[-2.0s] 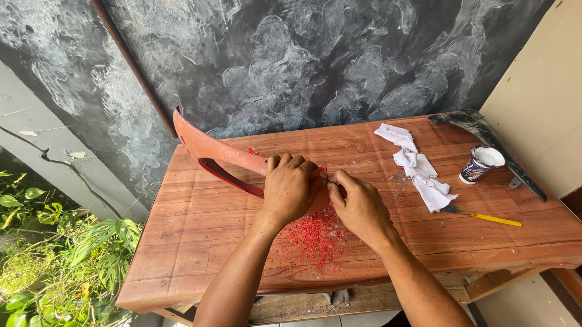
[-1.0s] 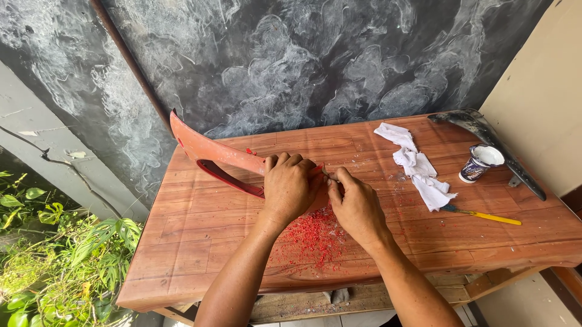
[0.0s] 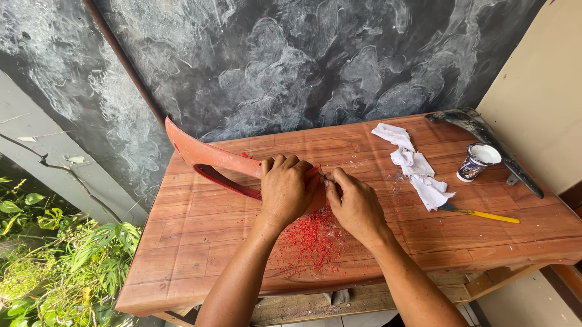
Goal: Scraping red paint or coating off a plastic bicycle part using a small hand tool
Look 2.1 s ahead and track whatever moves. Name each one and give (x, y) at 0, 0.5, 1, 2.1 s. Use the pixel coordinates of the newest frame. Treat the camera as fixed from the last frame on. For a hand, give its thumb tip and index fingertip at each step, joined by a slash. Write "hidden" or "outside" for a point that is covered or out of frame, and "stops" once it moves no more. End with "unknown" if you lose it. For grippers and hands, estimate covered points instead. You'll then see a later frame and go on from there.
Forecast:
red curved plastic body panel: (242, 165) (242, 166) (242, 168) (253, 170)
small metal scraping tool: (326, 178) (326, 178) (327, 179) (322, 167)
right hand: (332, 184)/(328, 184) (330, 184)/(328, 184) (332, 185)/(327, 186) (330, 173)/(322, 164)

